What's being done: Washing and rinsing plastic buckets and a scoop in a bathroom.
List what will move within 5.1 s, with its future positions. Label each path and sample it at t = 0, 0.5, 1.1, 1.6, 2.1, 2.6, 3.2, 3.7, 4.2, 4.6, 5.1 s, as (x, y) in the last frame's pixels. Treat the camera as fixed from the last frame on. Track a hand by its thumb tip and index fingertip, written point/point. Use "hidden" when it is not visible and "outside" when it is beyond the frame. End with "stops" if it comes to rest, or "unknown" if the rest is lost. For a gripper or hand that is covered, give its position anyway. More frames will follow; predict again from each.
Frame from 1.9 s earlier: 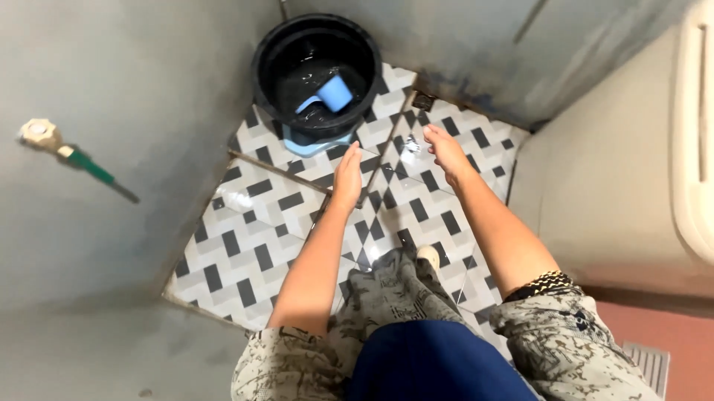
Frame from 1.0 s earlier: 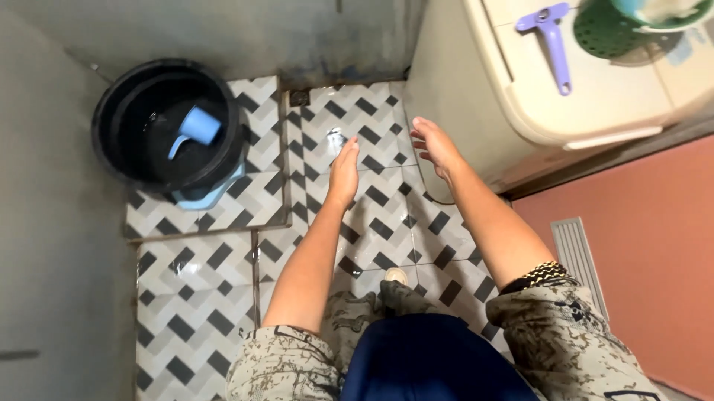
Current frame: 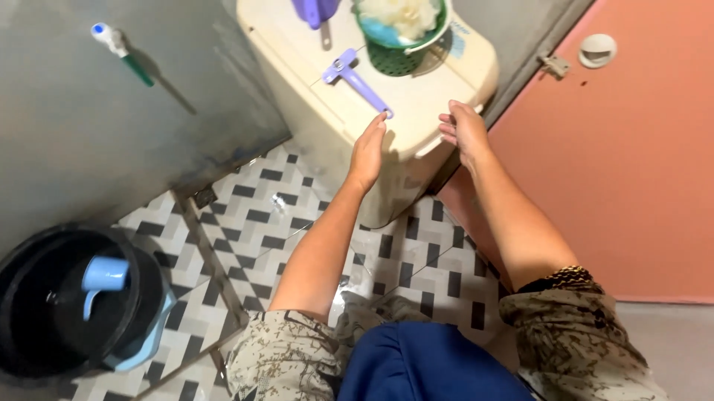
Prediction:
pink door: (614, 167) (614, 167) (614, 167) (629, 141) (639, 149) (627, 166) (622, 161) (639, 199) (664, 286) (655, 334) (653, 339)
left hand: (380, 125)/(385, 115) (458, 85)/(460, 78) (446, 82)/(446, 77) (442, 79)/(441, 74) (438, 85)/(437, 79) (440, 89)/(439, 82) (432, 103)/(437, 95) (441, 113)/(449, 107) (509, 127)/(515, 123) (561, 127)/(563, 125) (603, 94)/(597, 96)
right hand: (453, 104)/(447, 103) (532, 75)/(524, 80) (556, 60)/(548, 62) (556, 68)/(555, 67) (573, 77)/(571, 74) (560, 89)/(556, 78) (489, 140)/(486, 135) (470, 152)/(495, 131) (518, 182)/(532, 179) (563, 186)/(575, 185) (631, 131)/(619, 140)

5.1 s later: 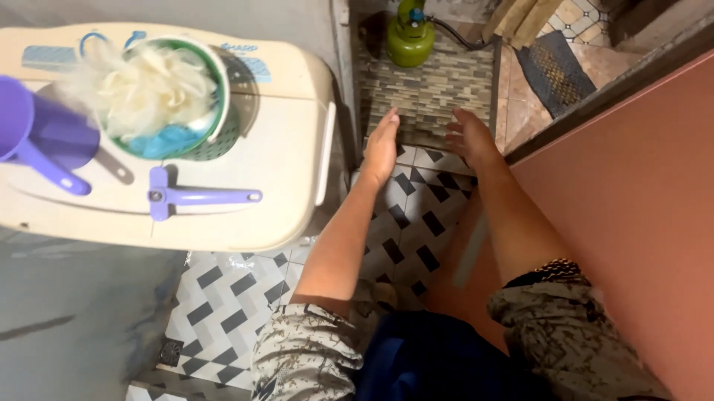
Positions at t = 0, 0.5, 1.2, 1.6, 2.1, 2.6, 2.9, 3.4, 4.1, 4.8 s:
left hand: (395, 116)/(396, 107) (391, 47)/(393, 46) outside outside outside outside outside outside outside outside
right hand: (457, 109)/(457, 111) (438, 35)/(440, 41) outside outside outside outside outside outside outside outside

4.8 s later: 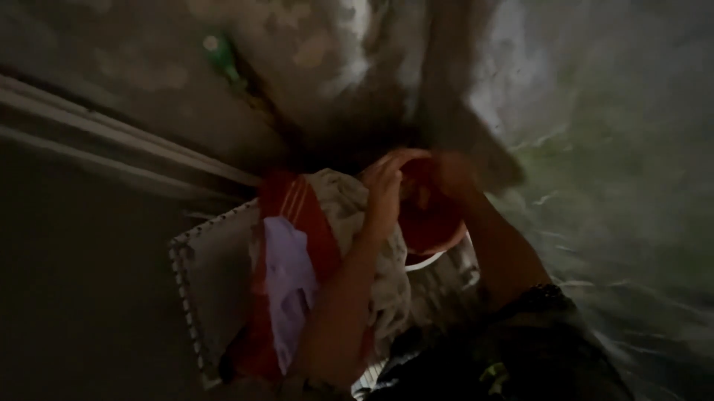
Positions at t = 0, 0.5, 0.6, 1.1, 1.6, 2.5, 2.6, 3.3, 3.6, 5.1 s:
orange plastic bucket: (422, 203) (454, 169) (449, 168) (411, 192) (362, 253) outside outside outside outside outside
pink detergent sachet: hidden (453, 213) (453, 213) (453, 213) (453, 213) (453, 213) (453, 213) outside outside (51, 396)
left hand: (398, 165)/(419, 155) (415, 209)/(400, 184) (408, 214)/(384, 191) (376, 274)/(342, 246) (316, 380)/(294, 356) outside outside outside outside outside
right hand: (428, 171)/(431, 163) (512, 154)/(525, 146) (508, 152)/(518, 141) (464, 178)/(473, 168) (395, 255)/(398, 236) outside outside outside outside outside

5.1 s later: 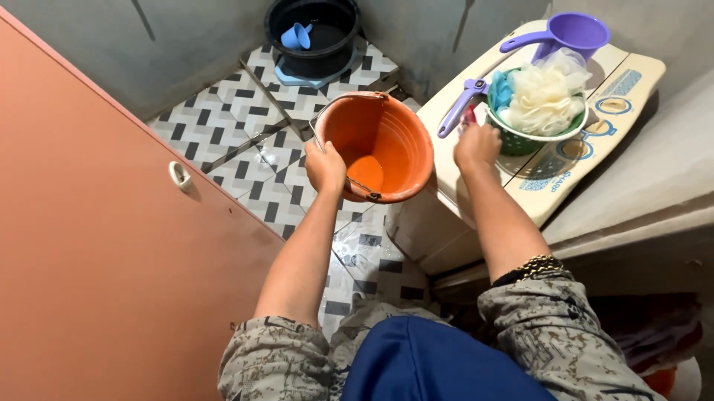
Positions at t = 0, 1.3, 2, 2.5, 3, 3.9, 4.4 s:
orange plastic bucket: (374, 147) (284, 62) (284, 3) outside outside (344, 22) (346, 12)
pink detergent sachet: (470, 115) (475, 136) hidden hidden hidden hidden hidden
left hand: (328, 142)/(318, 147) (260, 95)/(257, 102) (286, 74)/(289, 81) (309, 69)/(308, 74) (325, 80)/(323, 85) (348, 89)/(344, 90) (342, 91)/(337, 95)
right hand: (464, 134)/(467, 133) (339, 83)/(338, 87) (350, 71)/(351, 76) (364, 75)/(364, 79) (369, 81)/(372, 86) (377, 95)/(379, 99) (377, 101)/(378, 103)

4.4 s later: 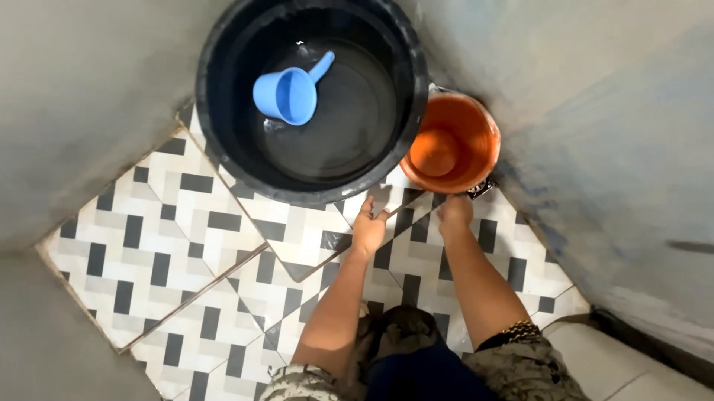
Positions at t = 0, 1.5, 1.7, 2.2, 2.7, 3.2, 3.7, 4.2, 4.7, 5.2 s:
blue plastic scoop: (287, 95) (287, 95) (287, 95) (287, 95) (287, 95) (287, 95) (287, 95) (283, 79) (266, 87) (267, 107)
left hand: (386, 210)/(370, 196) (203, 194)/(178, 156) (176, 170)/(154, 132) (198, 162)/(181, 131) (261, 191)/(245, 166) (263, 176)/(248, 155) (274, 138)/(260, 122) (275, 118)/(263, 102) (275, 124)/(265, 110) (283, 128)/(273, 112)
right hand: (448, 194)/(447, 193) (446, 103)/(436, 102) (428, 87)/(421, 89) (427, 140)/(428, 138) (422, 170)/(422, 169) (395, 156)/(406, 146) (359, 132)/(370, 113) (339, 103)/(349, 68) (334, 130)/(344, 100) (334, 146)/(339, 117)

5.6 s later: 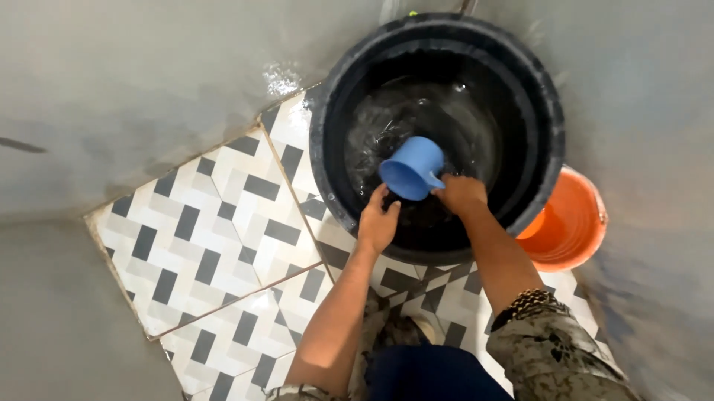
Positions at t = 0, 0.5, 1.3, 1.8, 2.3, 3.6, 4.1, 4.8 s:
blue plastic scoop: (412, 168) (450, 164) (704, 312) outside outside (483, 183) (376, 196) outside
left hand: (398, 202)/(385, 182) (400, 199)/(385, 179) (470, 229)/(452, 202) (540, 246)/(525, 216) (525, 245)/(510, 216) (389, 219)/(377, 194) (368, 218)/(356, 195) (474, 243)/(464, 214)
right hand: (431, 194)/(443, 188) (437, 195)/(450, 173) (523, 253)/(513, 235) (588, 273)/(599, 259) (615, 279)/(632, 268) (449, 208)/(456, 187) (398, 214)/(394, 201) (546, 294)/(536, 268)

